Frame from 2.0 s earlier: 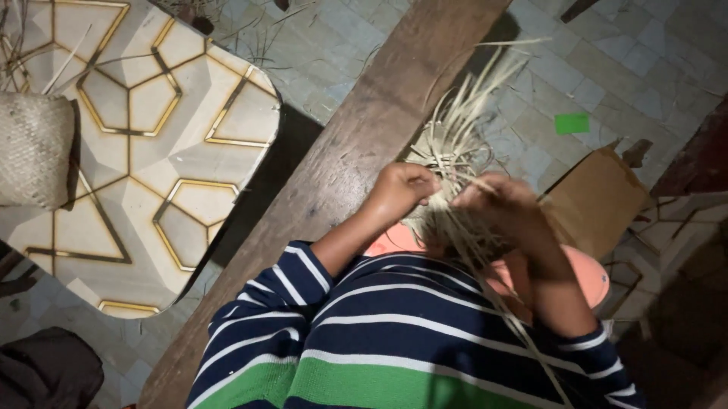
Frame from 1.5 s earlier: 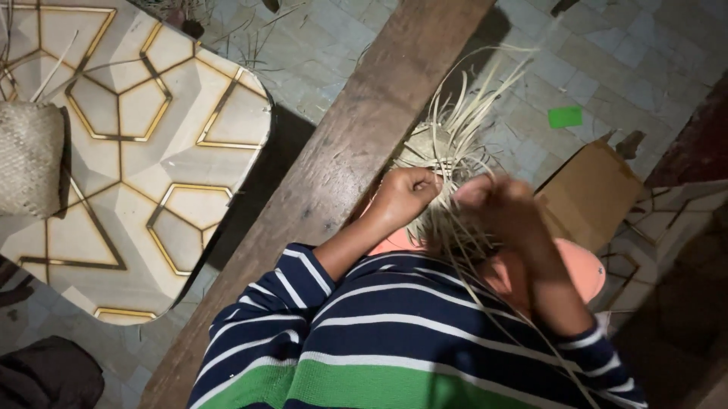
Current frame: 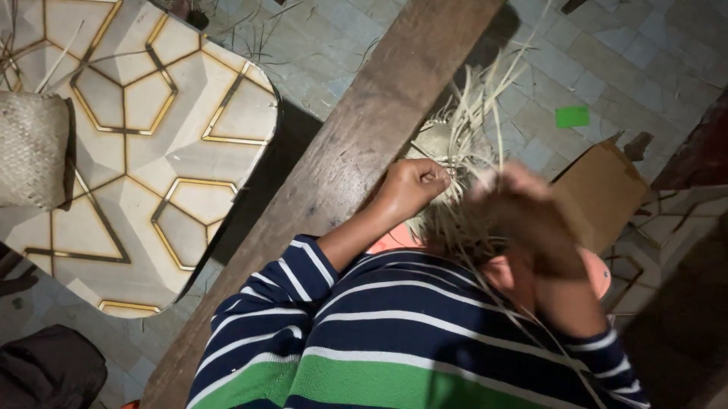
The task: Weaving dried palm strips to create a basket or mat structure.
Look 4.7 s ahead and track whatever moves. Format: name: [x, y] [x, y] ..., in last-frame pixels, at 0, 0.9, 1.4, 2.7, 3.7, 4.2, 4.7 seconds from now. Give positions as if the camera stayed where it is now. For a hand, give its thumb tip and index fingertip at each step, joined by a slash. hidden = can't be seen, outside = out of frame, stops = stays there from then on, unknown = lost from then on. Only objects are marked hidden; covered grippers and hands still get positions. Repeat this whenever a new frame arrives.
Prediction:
partly woven palm basket with loose strips: [453, 180] [447, 178] [447, 178] [444, 181] stops
left hand: [450, 181]/[449, 179] [435, 185]/[430, 185] [445, 187]/[443, 181] [431, 185]/[423, 182] [426, 194]/[418, 191] [423, 186]/[421, 183] [425, 183]/[419, 186]
right hand: [468, 192]/[479, 195] [445, 180]/[455, 170] [462, 173]/[472, 165] [442, 174]/[448, 166] [422, 171]/[431, 165] [445, 189]/[457, 194] [436, 192]/[441, 191]

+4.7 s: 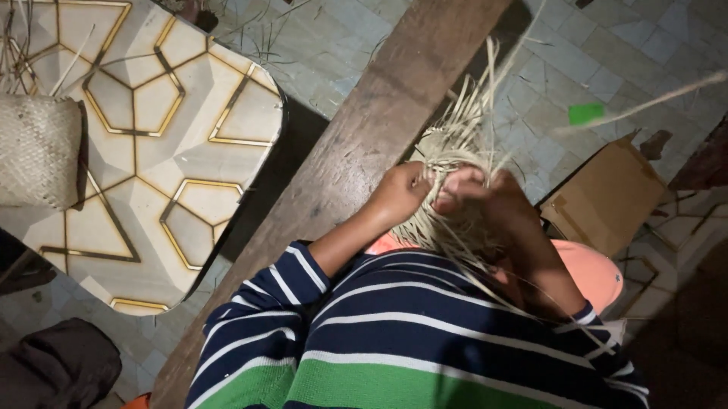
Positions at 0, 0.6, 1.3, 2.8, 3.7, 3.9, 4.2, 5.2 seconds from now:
partly woven palm basket with loose strips: [447, 184] [446, 185] [446, 183] [436, 184] [466, 155] [475, 157] [475, 159] [468, 156]
left hand: [432, 182]/[425, 185] [433, 190]/[428, 189] [433, 181]/[427, 180] [411, 82]/[411, 79] [463, 150]/[460, 156] [470, 157]/[465, 156] [477, 163]/[472, 157] [465, 139]/[461, 127]
right hand: [442, 192]/[447, 191] [447, 179]/[451, 174] [439, 188]/[458, 186] [439, 228]/[449, 226] [494, 218]/[493, 195] [517, 219]/[513, 206] [478, 164]/[479, 153] [478, 155]/[481, 147]

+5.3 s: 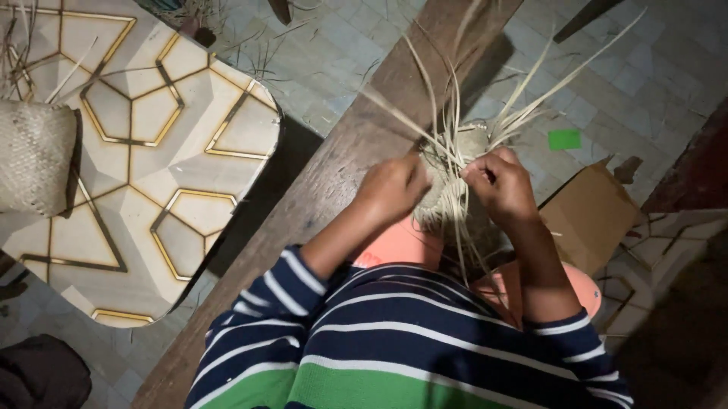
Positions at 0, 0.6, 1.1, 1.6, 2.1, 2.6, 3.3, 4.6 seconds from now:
left hand: [436, 185]/[427, 181] [449, 161]/[447, 168] [380, 60]/[367, 64] [426, 118]/[428, 121] [376, 108]/[384, 103] [443, 179]/[442, 178] [445, 203]/[447, 202] [450, 213]/[453, 213]
right hand: [465, 172]/[468, 168] [461, 172]/[464, 169] [464, 172]/[471, 181] [468, 170]/[470, 174] [461, 174]/[459, 169] [475, 176]/[478, 170] [468, 199]/[468, 211] [463, 206]/[463, 191]

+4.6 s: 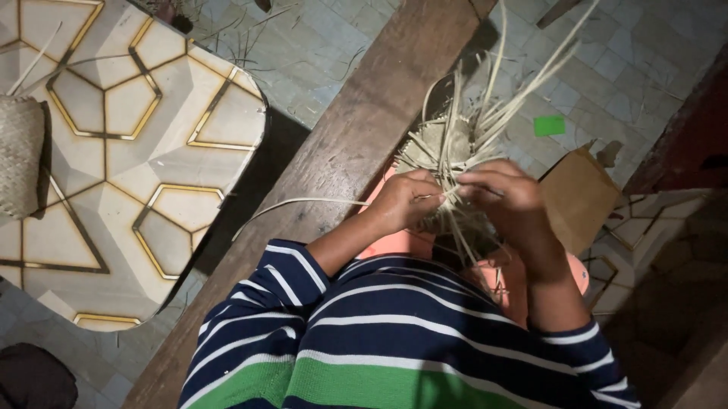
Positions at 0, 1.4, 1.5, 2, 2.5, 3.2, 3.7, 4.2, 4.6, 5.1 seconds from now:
left hand: [443, 200]/[446, 200] [433, 194]/[439, 186] [425, 190]/[431, 182] [440, 193]/[434, 192] [438, 194]/[436, 192] [435, 196]/[433, 192] [434, 193]/[434, 189] [432, 196]/[437, 190] [436, 199]/[440, 193] [438, 193]/[438, 190]
right hand: [457, 192]/[457, 177] [444, 208]/[448, 211] [447, 214]/[449, 211] [440, 209]/[441, 213] [441, 183]/[440, 185] [467, 189]/[470, 185] [449, 193]/[454, 189] [438, 201]/[452, 211] [450, 200]/[451, 200] [457, 183]/[468, 166]

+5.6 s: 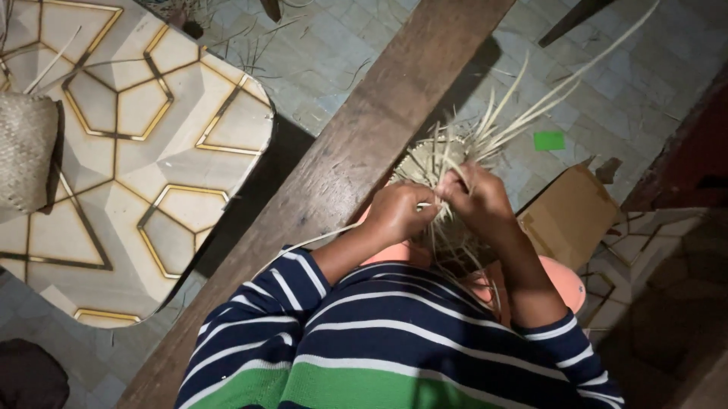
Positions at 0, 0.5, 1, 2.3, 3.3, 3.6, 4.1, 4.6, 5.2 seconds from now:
partly woven palm basket with loose strips: [441, 184] [443, 184] [443, 187] [444, 183] [442, 184] [442, 180] [442, 187] [441, 191] [428, 197]
left hand: [437, 205]/[432, 206] [438, 199]/[435, 197] [434, 199]/[436, 195] [434, 196]/[428, 197] [435, 196]/[430, 194] [432, 195]/[426, 194] [429, 196]/[422, 198] [424, 193]/[418, 187] [418, 206]/[416, 197]
right hand: [434, 193]/[441, 188] [450, 217]/[452, 211] [444, 210]/[445, 211] [463, 215]/[470, 217] [436, 183]/[440, 180] [444, 205]/[453, 203] [463, 203]/[471, 204] [463, 181]/[476, 178] [421, 189]/[433, 183]

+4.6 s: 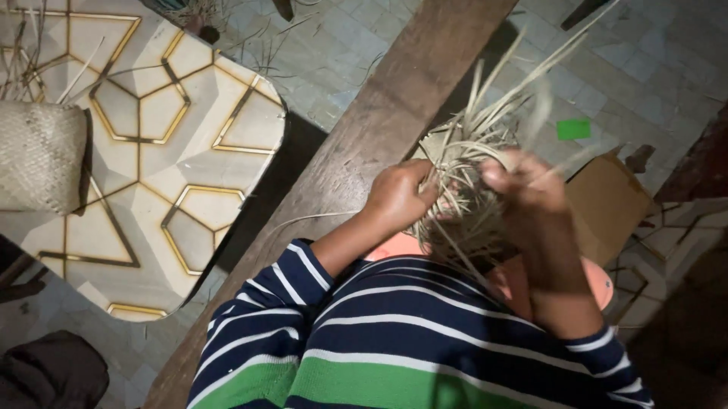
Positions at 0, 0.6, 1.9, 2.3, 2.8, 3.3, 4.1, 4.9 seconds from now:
partly woven palm basket with loose strips: [453, 184] [440, 192] [433, 194] [422, 193] [439, 177] [424, 192] [434, 193] [432, 193]
left hand: [436, 187]/[430, 181] [429, 200]/[428, 191] [422, 196]/[428, 195] [414, 193]/[422, 191] [426, 197]/[431, 190] [405, 190]/[406, 180] [417, 202]/[412, 203] [421, 212]/[418, 202]
right hand: [475, 174]/[488, 170] [433, 183]/[445, 177] [435, 213]/[436, 211] [472, 208]/[483, 198] [449, 214]/[447, 206] [438, 201]/[448, 198] [454, 194]/[458, 191] [418, 194]/[425, 187]

